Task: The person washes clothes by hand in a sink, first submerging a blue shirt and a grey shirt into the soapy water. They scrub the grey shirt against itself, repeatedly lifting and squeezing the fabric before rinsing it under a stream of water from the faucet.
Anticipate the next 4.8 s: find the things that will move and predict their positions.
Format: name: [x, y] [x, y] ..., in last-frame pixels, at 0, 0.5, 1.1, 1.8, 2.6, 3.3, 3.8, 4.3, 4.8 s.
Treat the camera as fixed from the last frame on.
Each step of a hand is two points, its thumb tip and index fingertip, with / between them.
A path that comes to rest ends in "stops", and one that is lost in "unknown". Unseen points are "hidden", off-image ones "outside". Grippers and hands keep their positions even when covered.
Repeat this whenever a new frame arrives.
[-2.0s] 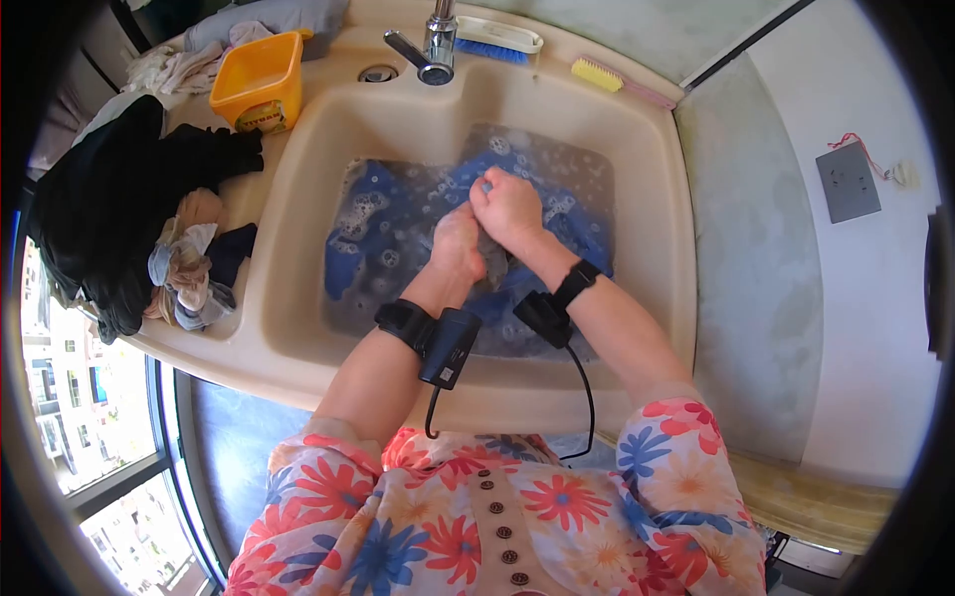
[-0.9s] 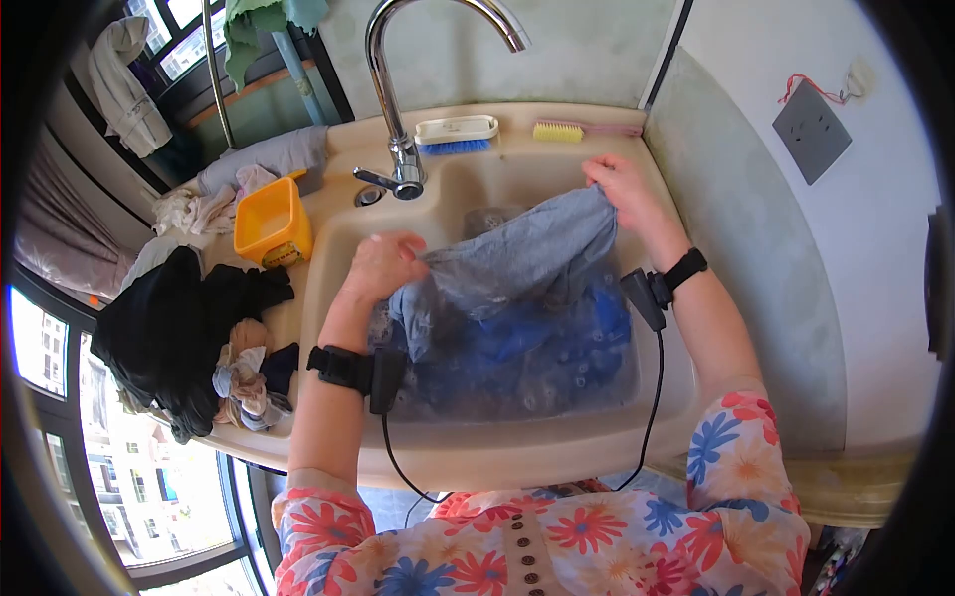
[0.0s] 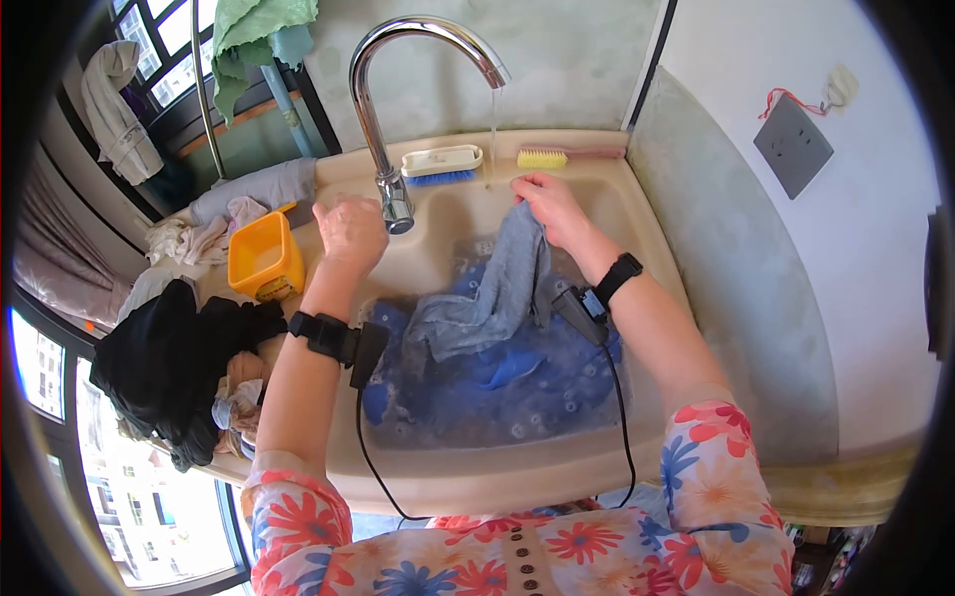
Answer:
grey shirt: [495, 298] [475, 271] [470, 297] [474, 292] [480, 326] [466, 269] [477, 316] [460, 294] [457, 283]
curved chrome faucet spout: [410, 27] [410, 27] [385, 37] [337, 109] stops
left hand: [369, 221]/[371, 220] [460, 93]/[461, 78] [419, 164]/[435, 114] [431, 276]/[439, 269] [452, 285]/[465, 280] [429, 247]/[443, 243] [449, 269]/[464, 264] [466, 265]/[468, 260] [418, 257]/[426, 254]
right hand: [513, 184]/[511, 190] [467, 155]/[471, 161] [450, 204]/[452, 211] [487, 269]/[480, 258] [449, 273]/[462, 278] [477, 246]/[465, 233] [438, 267]/[451, 270] [482, 262]/[457, 243] [472, 269]/[468, 259]

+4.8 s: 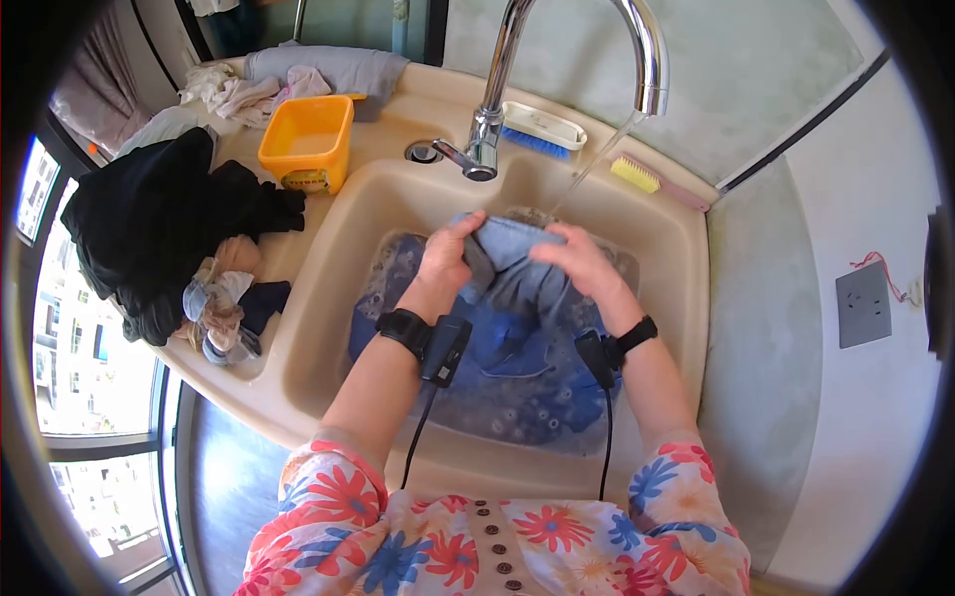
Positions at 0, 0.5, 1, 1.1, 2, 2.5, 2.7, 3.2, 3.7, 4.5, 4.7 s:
grey shirt: [512, 261] [517, 296] [519, 283] [518, 288] [492, 299] [498, 293] [483, 272] [534, 260] [512, 262] [503, 285] [510, 282]
left hand: [485, 215]/[493, 215] [496, 238]/[505, 246] [508, 218]/[520, 223] [507, 205]/[517, 212] [493, 220]/[509, 221] [485, 219]/[499, 229] [464, 197]/[470, 204] [524, 285]/[517, 254] [493, 223]/[501, 226] [503, 227]/[511, 239] [528, 255]/[519, 246]
right hand: [535, 255]/[532, 241] [501, 233]/[508, 240] [516, 234]/[522, 238] [522, 250]/[513, 227] [492, 240]/[499, 232] [497, 228]/[510, 238] [520, 281]/[523, 278] [539, 248]/[524, 239] [547, 264]/[532, 247] [510, 216]/[518, 225] [516, 214]/[518, 228]

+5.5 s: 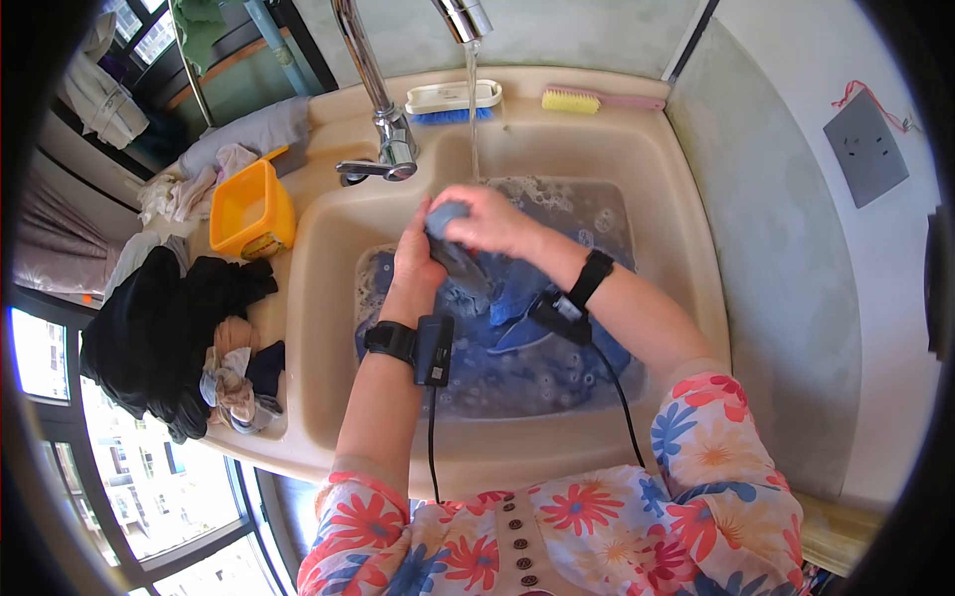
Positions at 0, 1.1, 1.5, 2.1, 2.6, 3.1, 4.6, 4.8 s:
grey shirt: [457, 250] [472, 289] [465, 264] [481, 224] [474, 276] [458, 238] [449, 309] [464, 280]
left hand: [434, 207]/[447, 203] [437, 227]/[452, 223] [449, 217]/[456, 222] [458, 250]/[457, 238] [444, 225]/[457, 222] [446, 193]/[450, 189] [441, 235]/[453, 230] [446, 240]/[459, 235]
right hand: [448, 230]/[436, 211] [427, 232]/[434, 229] [460, 199]/[467, 201] [493, 192]/[473, 173] [445, 207]/[454, 217] [459, 234]/[458, 225] [420, 266]/[427, 259] [434, 237]/[443, 240]

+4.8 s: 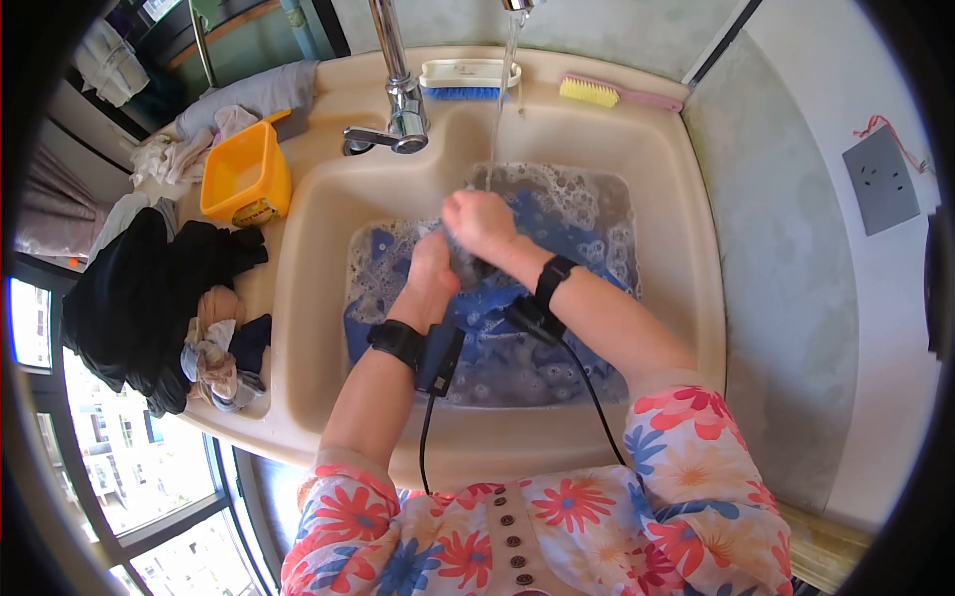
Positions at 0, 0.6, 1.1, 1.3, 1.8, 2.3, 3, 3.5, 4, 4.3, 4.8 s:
grey shirt: [466, 264] [460, 260] [469, 237] [487, 216] [448, 245] [485, 233] [470, 230] [463, 238] [465, 244] [465, 233] [467, 245]
left hand: [450, 220]/[464, 217] [447, 193]/[471, 200] [453, 184]/[465, 186] [460, 237]/[454, 214] [440, 210]/[453, 206] [444, 183]/[462, 190] [431, 196]/[441, 195] [403, 192]/[413, 200] [455, 209]/[448, 193] [419, 201]/[417, 194] [441, 205]/[454, 211]
right hand: [439, 216]/[447, 219] [437, 218]/[447, 221] [471, 212]/[463, 196] [499, 184]/[489, 169] [429, 236]/[430, 234] [460, 177]/[471, 189] [461, 201]/[457, 190] [473, 201]/[493, 211] [471, 229]/[454, 200] [494, 211]/[473, 193] [448, 189]/[461, 197]

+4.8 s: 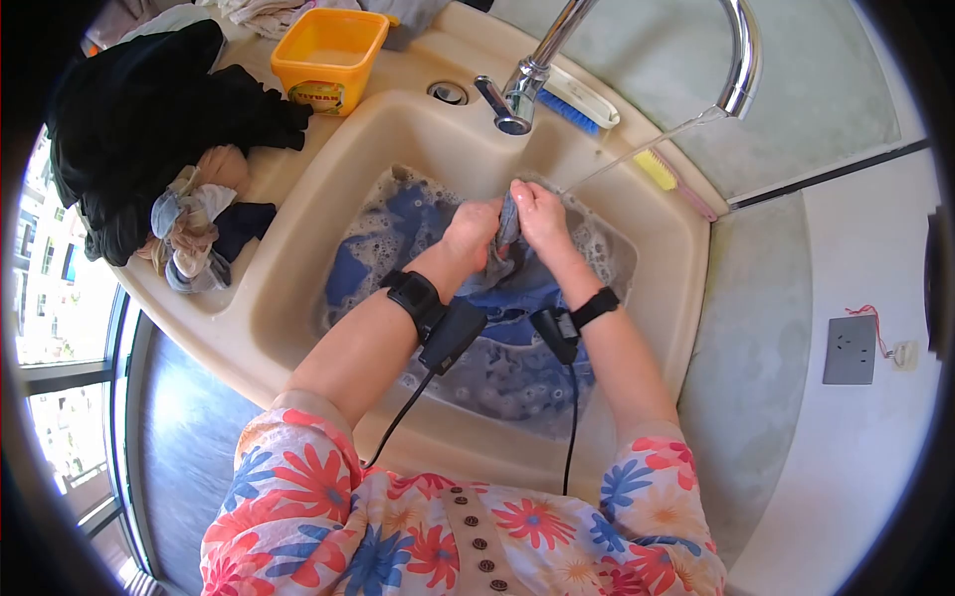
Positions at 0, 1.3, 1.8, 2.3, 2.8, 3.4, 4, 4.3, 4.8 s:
grey shirt: [506, 241] [493, 241] [495, 209] [486, 214] [480, 233] [507, 225] [491, 220] [506, 218] [513, 242]
left hand: [506, 193]/[512, 205] [475, 204]/[479, 203] [424, 193]/[437, 181] [477, 201]/[500, 181] [489, 192]/[501, 198] [497, 197]/[500, 200] [484, 209]/[496, 193] [481, 196]/[491, 182] [521, 213]/[520, 219]
right hand: [518, 183]/[519, 196] [523, 213]/[530, 221] [612, 189]/[614, 181] [492, 250]/[489, 209] [471, 223]/[474, 216] [531, 183]/[538, 194] [528, 237]/[523, 221] [538, 214]/[531, 198] [543, 177]/[544, 188]

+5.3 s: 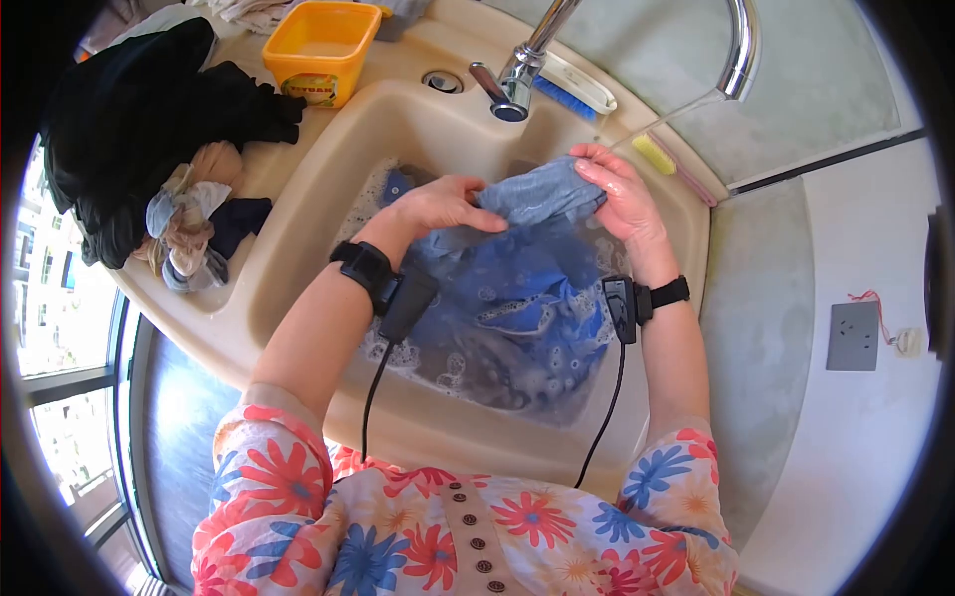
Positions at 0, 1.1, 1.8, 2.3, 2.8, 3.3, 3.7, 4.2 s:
grey shirt: [534, 201] [516, 222] [493, 226] [493, 230] [539, 190] [541, 197] [539, 195] [531, 221]
left hand: [503, 226]/[501, 203] [501, 175]/[517, 185] [461, 221]/[450, 193] [460, 224]/[459, 221] [460, 224]/[462, 222] [481, 228]/[481, 196] [515, 204]/[507, 184] [519, 184]/[528, 195]
right hand: [580, 162]/[570, 155] [542, 159]/[533, 164] [554, 191]/[555, 181] [531, 246]/[527, 214] [593, 189]/[581, 163] [596, 190]/[580, 154] [587, 178]/[574, 142] [531, 166]/[533, 185]

